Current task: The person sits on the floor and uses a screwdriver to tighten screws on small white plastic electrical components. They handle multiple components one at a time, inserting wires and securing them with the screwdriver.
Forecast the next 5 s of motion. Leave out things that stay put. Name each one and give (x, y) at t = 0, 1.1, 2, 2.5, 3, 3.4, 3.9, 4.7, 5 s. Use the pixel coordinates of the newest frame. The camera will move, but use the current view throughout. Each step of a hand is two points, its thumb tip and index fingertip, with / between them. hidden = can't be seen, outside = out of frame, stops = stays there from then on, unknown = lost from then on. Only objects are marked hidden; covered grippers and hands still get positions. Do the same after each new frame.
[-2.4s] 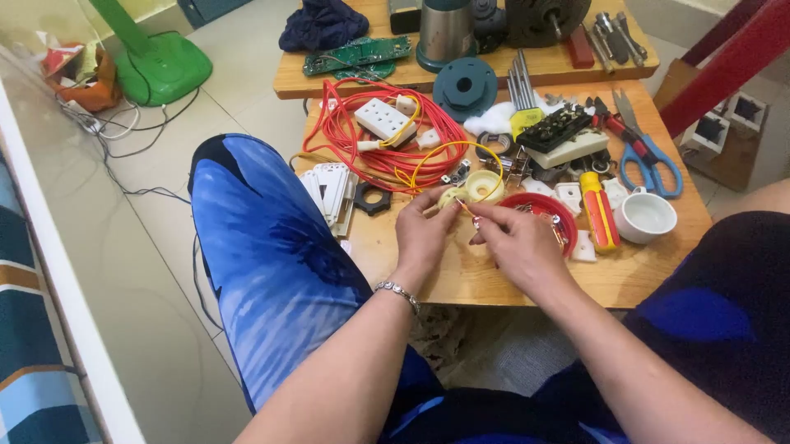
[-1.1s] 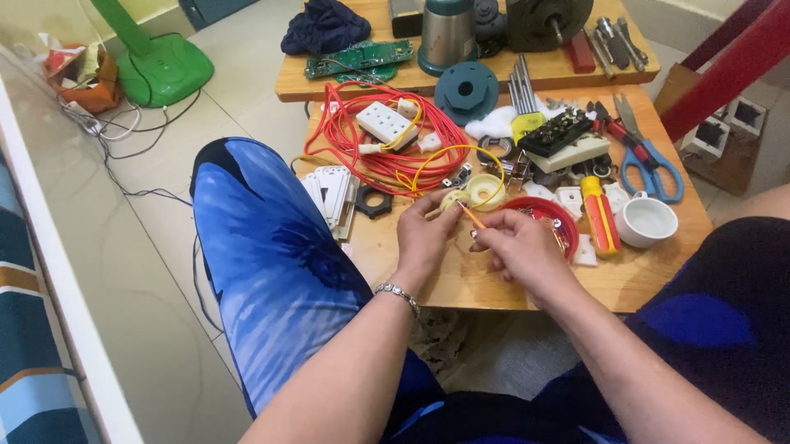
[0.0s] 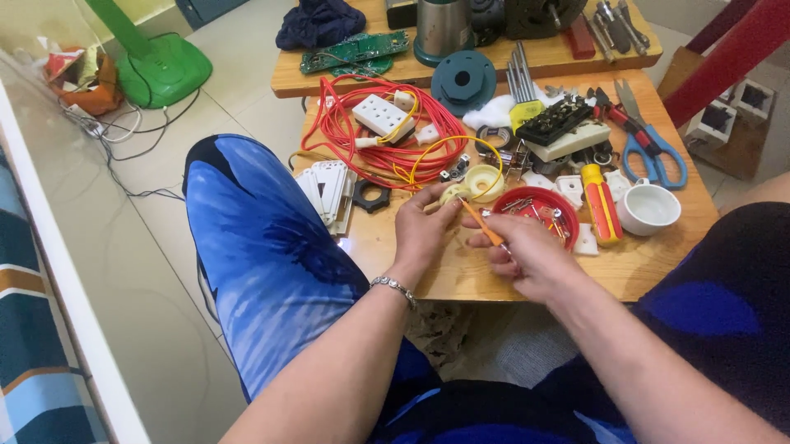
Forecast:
orange tester screwdriver: (489, 231) (487, 233) (496, 231) (475, 214) stops
round cream plastic socket insert: (452, 195) (450, 197) (447, 191) (438, 195) stops
left hand: (460, 206)/(454, 185) (453, 206)/(447, 187) (456, 195)/(443, 182) (451, 197)/(432, 185) (457, 200)/(439, 182) (455, 200)/(437, 186) (453, 199)/(438, 190) stops
right hand: (484, 216)/(469, 220) (484, 213)/(474, 213) (486, 205)/(473, 203) (478, 221)/(475, 211) stops

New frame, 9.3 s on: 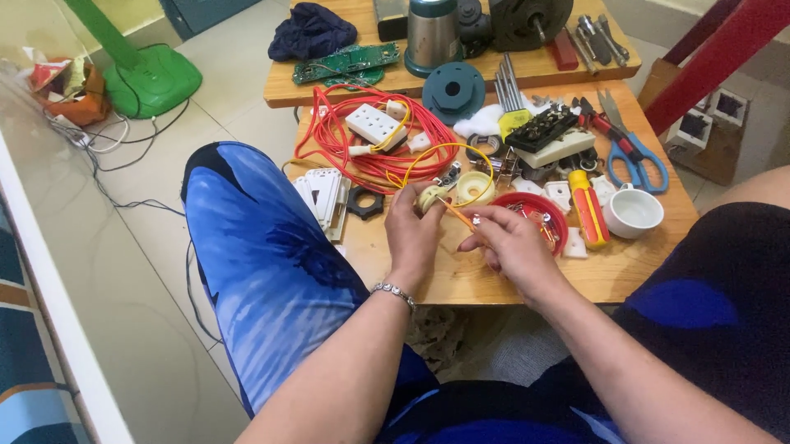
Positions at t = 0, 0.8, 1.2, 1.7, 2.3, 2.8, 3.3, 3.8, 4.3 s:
orange tester screwdriver: (467, 222) (472, 231) (475, 236) (477, 226) (475, 227) (463, 219) stops
right hand: (479, 224)/(464, 210) (473, 227)/(467, 226) (473, 221)/(463, 221) (471, 230)/(461, 217) (466, 238)/(458, 221) (467, 231)/(466, 215) stops

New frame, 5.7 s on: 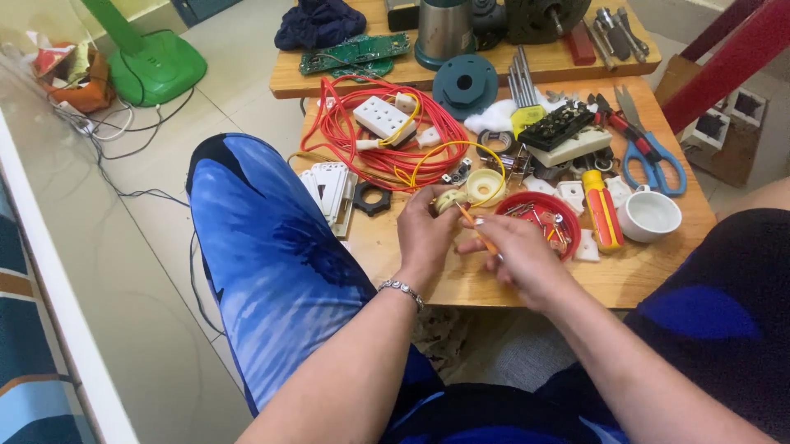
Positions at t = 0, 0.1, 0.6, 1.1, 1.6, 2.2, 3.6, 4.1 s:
orange tester screwdriver: (481, 234) (473, 224) (483, 235) (489, 240) (473, 220) (488, 245) (470, 217) (468, 216)

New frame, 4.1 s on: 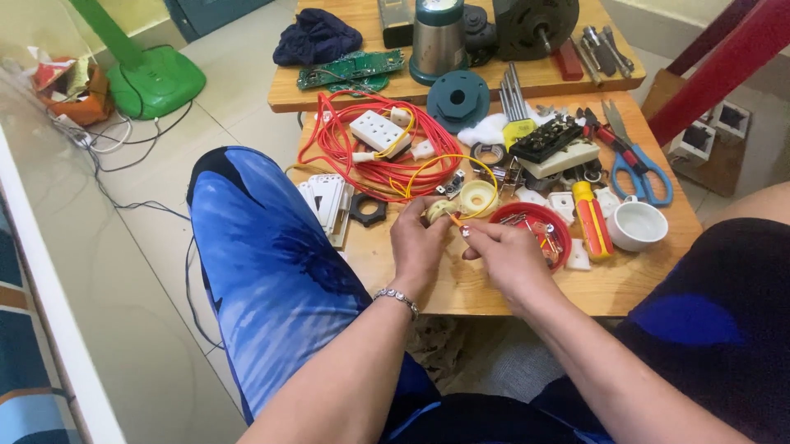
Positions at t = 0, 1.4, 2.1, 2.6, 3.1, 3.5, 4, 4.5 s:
orange tester screwdriver: (459, 224) (469, 215) (458, 206) (466, 205) (460, 208) (458, 210) (461, 211) (502, 194)
round cream plastic socket insert: (441, 211) (419, 211) (419, 211) (419, 211) (419, 211) (419, 211) (419, 211) (427, 211)
left hand: (457, 222)/(448, 203) (469, 210)/(465, 211) (456, 193)/(456, 198) (466, 199)/(465, 190) (465, 195)/(463, 194) (471, 199)/(474, 199) (478, 205)/(472, 215) (450, 229)/(422, 199)
right hand: (467, 236)/(461, 226) (479, 235)/(490, 190) (504, 205)/(495, 220) (513, 207)/(500, 224) (501, 206)/(494, 234) (503, 202)/(496, 237) (500, 215)/(492, 223) (526, 203)/(530, 206)

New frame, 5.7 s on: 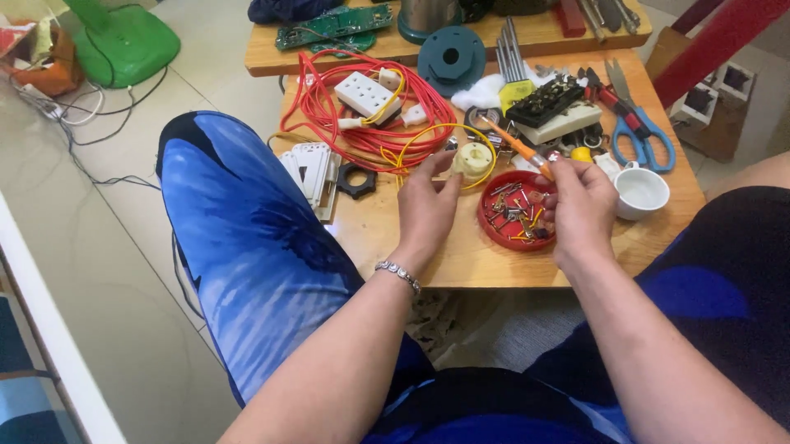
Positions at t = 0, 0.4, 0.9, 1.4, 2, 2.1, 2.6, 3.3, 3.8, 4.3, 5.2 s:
orange tester screwdriver: (523, 149) (533, 148) (530, 154) (524, 157) (515, 161) (514, 161) (527, 135) (473, 173) (478, 170) (478, 168) (474, 166)
red dish of screws: (520, 210) (518, 213) (468, 225) (454, 224) stops
left hand: (460, 178)/(454, 151) (500, 220)/(479, 191) (434, 204)/(434, 193) (392, 170)/(372, 157) (373, 166)/(351, 137) (374, 165)/(357, 138) (411, 184)/(404, 159) (409, 180)/(403, 159) (386, 164)/(383, 150) (375, 154)/(368, 133) (381, 180)/(347, 169)
right hand: (556, 161)/(553, 168) (562, 157)/(559, 162) (561, 160)/(557, 168) (556, 163)/(552, 170) (550, 165)/(545, 174) (549, 165)/(544, 174) (535, 162)/(539, 159) (493, 190)/(497, 184) stops

